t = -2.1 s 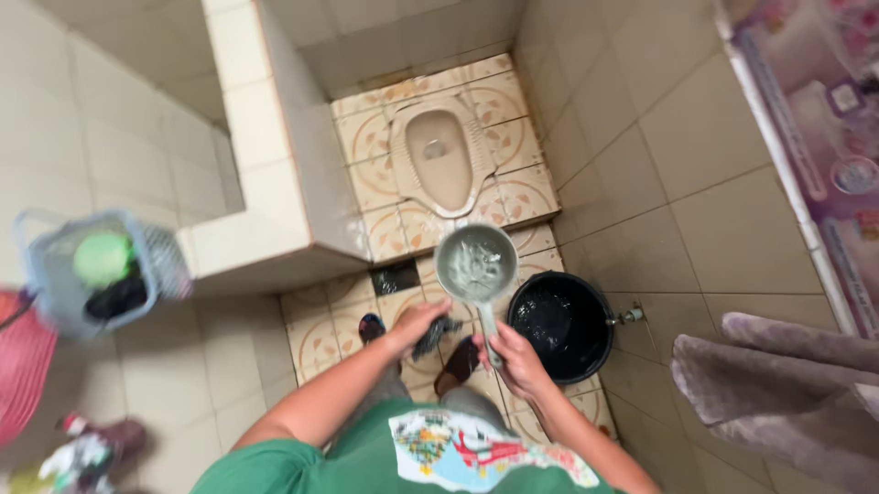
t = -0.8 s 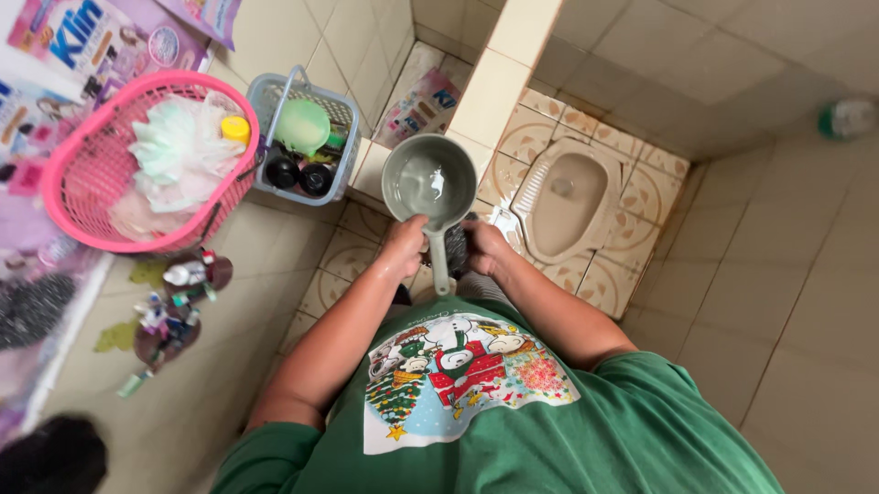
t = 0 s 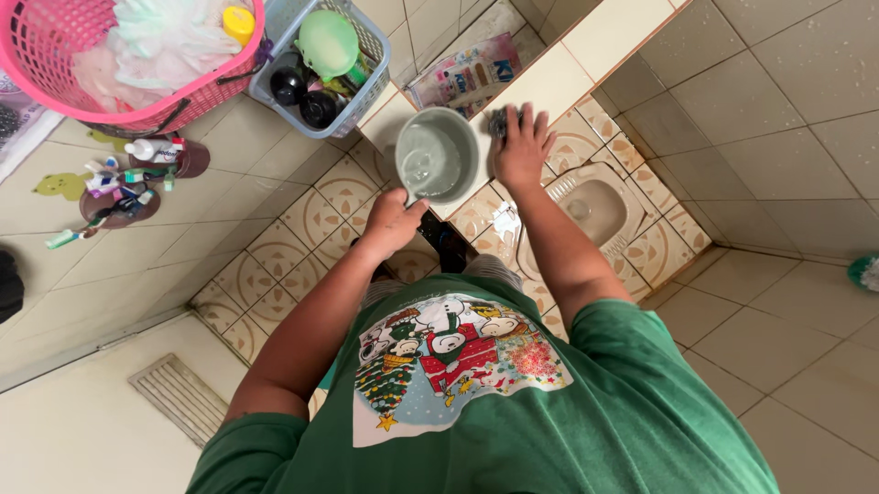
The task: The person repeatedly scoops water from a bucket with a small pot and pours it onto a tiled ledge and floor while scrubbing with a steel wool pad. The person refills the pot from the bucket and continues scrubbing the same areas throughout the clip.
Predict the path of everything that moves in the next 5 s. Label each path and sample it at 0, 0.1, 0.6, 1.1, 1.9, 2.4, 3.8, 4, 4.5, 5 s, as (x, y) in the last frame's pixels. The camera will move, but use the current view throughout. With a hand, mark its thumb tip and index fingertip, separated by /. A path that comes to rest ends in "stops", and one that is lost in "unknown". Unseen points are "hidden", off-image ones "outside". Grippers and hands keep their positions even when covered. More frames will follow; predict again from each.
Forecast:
gray plastic water dipper: (437, 155) (443, 147) (470, 96) (501, 38) (402, 178) (327, 222) (300, 216) (303, 234) (382, 203) (456, 100)
dark steel wool pad: (500, 126) (502, 129) (541, 113) (558, 67) (449, 161) (414, 161) (390, 164) (390, 160) (453, 159) (511, 126)
left hand: (426, 200)/(415, 206) (428, 197)/(416, 194) (456, 150)/(447, 152) (500, 105)/(496, 92) (387, 231)/(388, 235) (327, 271)/(331, 274) (318, 246)/(315, 245) (311, 266)/(311, 266) (381, 261)/(374, 256) (462, 178)/(452, 164)
right hand: (492, 144)/(503, 107) (483, 146)/(499, 107) (492, 124)/(516, 83) (533, 87)/(554, 52) (404, 213)/(403, 173) (410, 170)/(398, 147) (393, 204)/(388, 185) (386, 198)/(377, 179) (469, 178)/(459, 162) (496, 140)/(493, 121)

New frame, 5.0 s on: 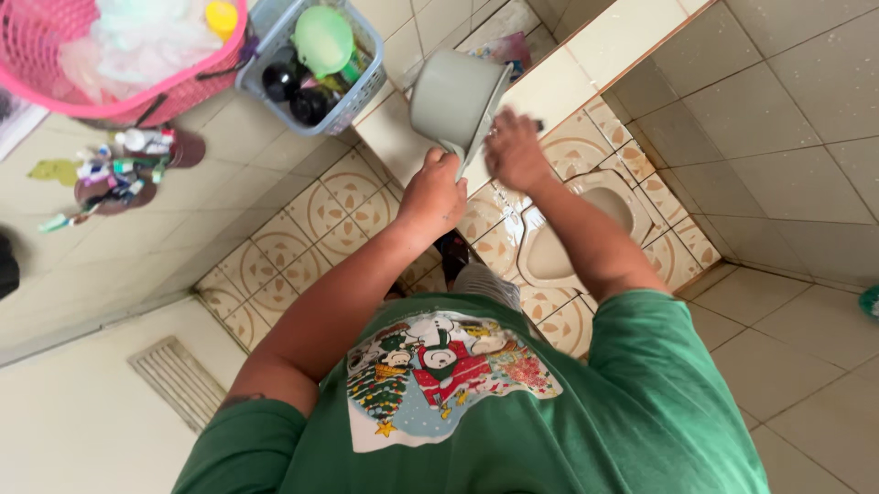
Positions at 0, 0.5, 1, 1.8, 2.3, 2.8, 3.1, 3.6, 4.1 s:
gray plastic water dipper: (460, 104) (453, 92) (432, 150) (424, 151) (448, 140) (524, 183) (549, 262) (584, 413) (552, 418)
dark steel wool pad: (516, 130) (529, 115) (573, 35) (480, 181) (567, 122) (458, 236) (492, 296) (528, 399) (515, 380)
left hand: (464, 184)/(455, 170) (457, 168)/(448, 156) (426, 216)/(421, 214) (417, 219)/(413, 218) (432, 214)/(429, 202) (478, 254)/(481, 238) (500, 315)/(502, 299) (529, 417)/(535, 398) (516, 387)/(526, 369)
right hand: (500, 144)/(497, 124) (512, 133)/(510, 103) (563, 66)/(577, 30) (459, 205)/(455, 198) (559, 124)/(561, 126) (496, 234)/(468, 226) (512, 299)/(495, 288) (545, 410)/(538, 403) (528, 421)/(529, 417)

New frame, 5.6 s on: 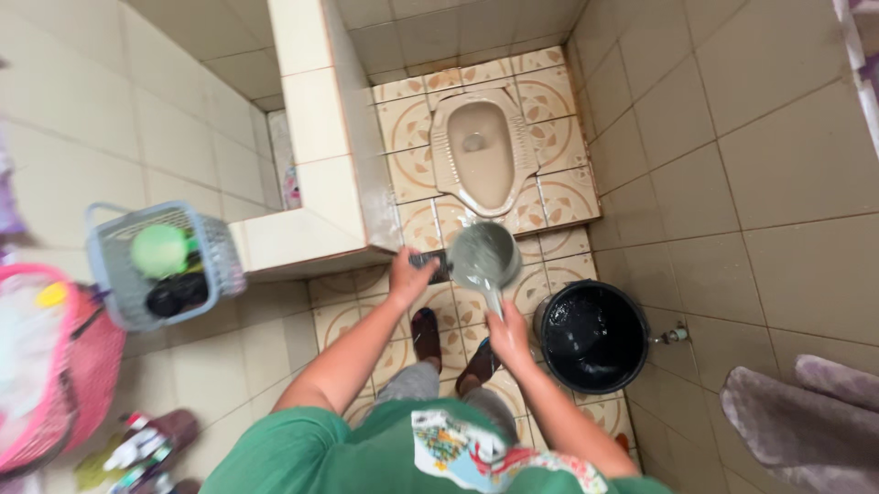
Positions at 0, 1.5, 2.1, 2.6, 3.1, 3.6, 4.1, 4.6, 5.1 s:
gray plastic water dipper: (485, 257) (330, 270) (319, 242) (340, 272) (343, 322) (318, 279) (305, 267) (321, 287) (324, 307)
dark steel wool pad: (431, 263) (392, 276) (366, 274) (371, 215) (351, 261) (339, 216) (346, 202) (333, 228) (341, 204)
left hand: (436, 260)/(417, 252) (367, 281)/(383, 273) (348, 272)/(361, 269) (361, 296)/(375, 297) (374, 337)/(384, 341) (352, 289)/(349, 293) (339, 278)/(339, 279) (350, 300)/(359, 301) (354, 320)/(367, 325)
right hand: (492, 310)/(493, 310) (394, 304)/(404, 304) (359, 263)/(356, 262) (375, 223)/(365, 212) (376, 269)/(355, 273) (369, 243)/(346, 237) (367, 226)/(352, 218) (367, 239)/(351, 237) (362, 228)/(342, 226)

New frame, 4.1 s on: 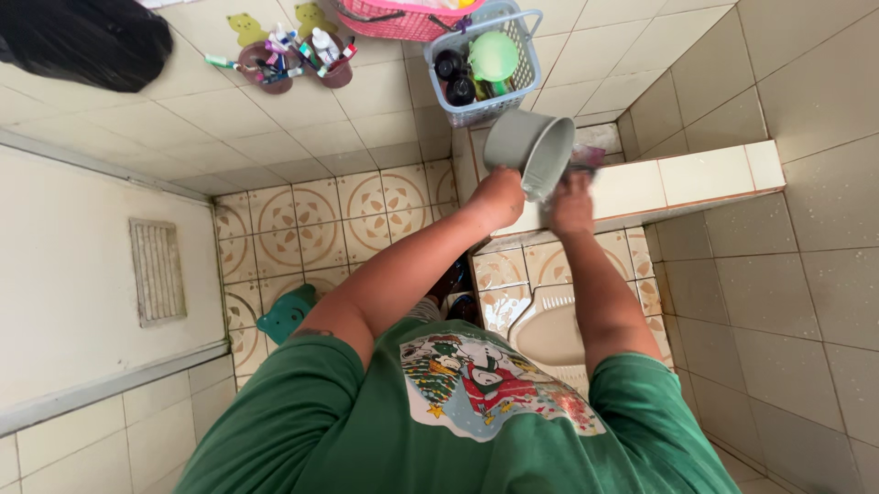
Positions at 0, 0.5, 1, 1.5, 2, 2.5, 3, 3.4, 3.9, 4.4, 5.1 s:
gray plastic water dipper: (530, 154) (512, 176) (489, 178) (496, 175) (518, 172) (534, 164) (555, 153) (562, 149) (572, 145) (561, 149) (589, 140)
dark steel wool pad: (577, 176) (554, 166) (580, 175) (618, 163) (611, 171) (617, 167) (621, 163) (610, 161) (618, 164) (604, 167) hidden
left hand: (520, 193)/(515, 190) (500, 210)/(496, 216) (477, 213)/(469, 223) (483, 213)/(475, 221) (494, 207)/(487, 213) (508, 201)/(490, 208) (526, 194)/(509, 199) (535, 192)/(520, 196) (542, 187)/(529, 191) (535, 191)/(524, 198) (561, 183)/(545, 183)
right hand: (550, 198)/(557, 179) (542, 204)/(543, 185) (553, 197)/(553, 173) (579, 184)/(585, 159) (587, 184)/(601, 165) (587, 182)/(603, 162) (590, 175)/(604, 155) (578, 191)/(588, 165) (595, 187)/(616, 155) (575, 195)/(590, 164) (566, 191)/(576, 169)

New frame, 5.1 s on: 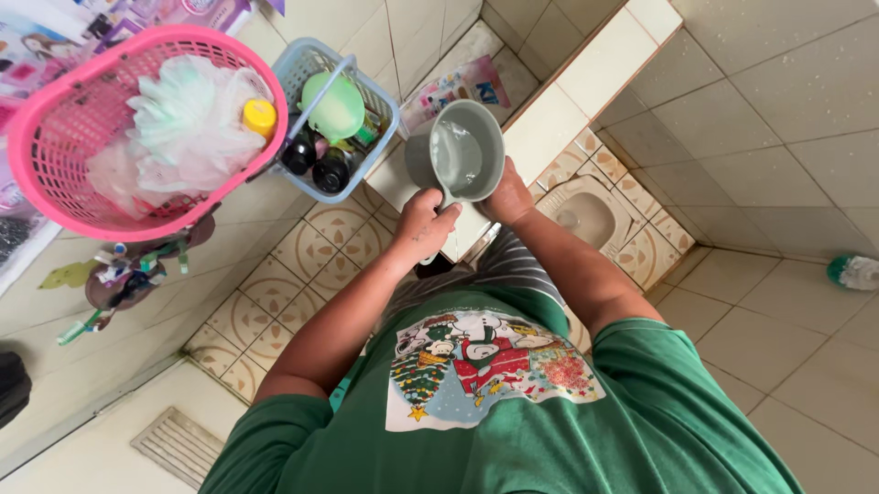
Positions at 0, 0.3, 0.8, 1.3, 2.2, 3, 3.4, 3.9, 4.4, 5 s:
gray plastic water dipper: (459, 151) (464, 145) (471, 100) (481, 39) (452, 128) (455, 105) outside (445, 73) (454, 93) (464, 92)
dark steel wool pad: hidden hidden hidden hidden (405, 123) (442, 79) (474, 48) outside outside outside
left hand: (460, 207)/(447, 213) (465, 199)/(448, 207) (476, 151)/(462, 163) (488, 103)/(478, 93) (448, 191)/(429, 193) (453, 164)/(443, 172) (461, 55)/(451, 39) (461, 132)/(452, 138) (470, 150)/(464, 155) (467, 152)/(462, 157)
right hand: (473, 190)/(469, 167) (494, 178)/(487, 155) (582, 50)/(593, 49) (541, 87)/(542, 87) (393, 114)/(393, 125) (457, 80)/(457, 86) (470, 32)/(460, 37) outside outside outside

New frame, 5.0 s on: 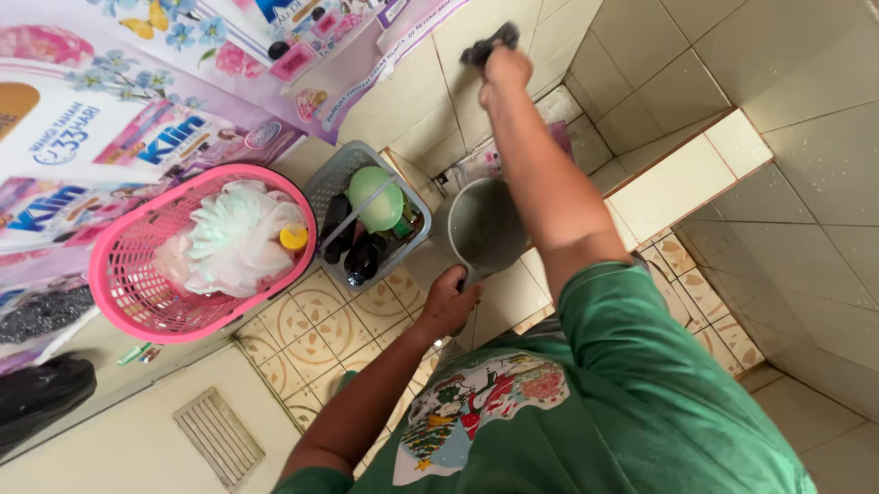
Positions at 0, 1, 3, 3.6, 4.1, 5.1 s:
gray plastic water dipper: (486, 225) (514, 194) (485, 209) (551, 211) (582, 227) (507, 274)
dark steel wool pad: (490, 47) hidden hidden (778, 148) (722, 194) (555, 291)
left hand: (480, 286)/(474, 288) (513, 248)/(509, 250) (492, 267)/(488, 270) (541, 273)/(536, 273) (565, 286)/(560, 285) (492, 332)/(486, 333)
right hand: (484, 37)/(476, 42) (538, 205)/(532, 196) unknown

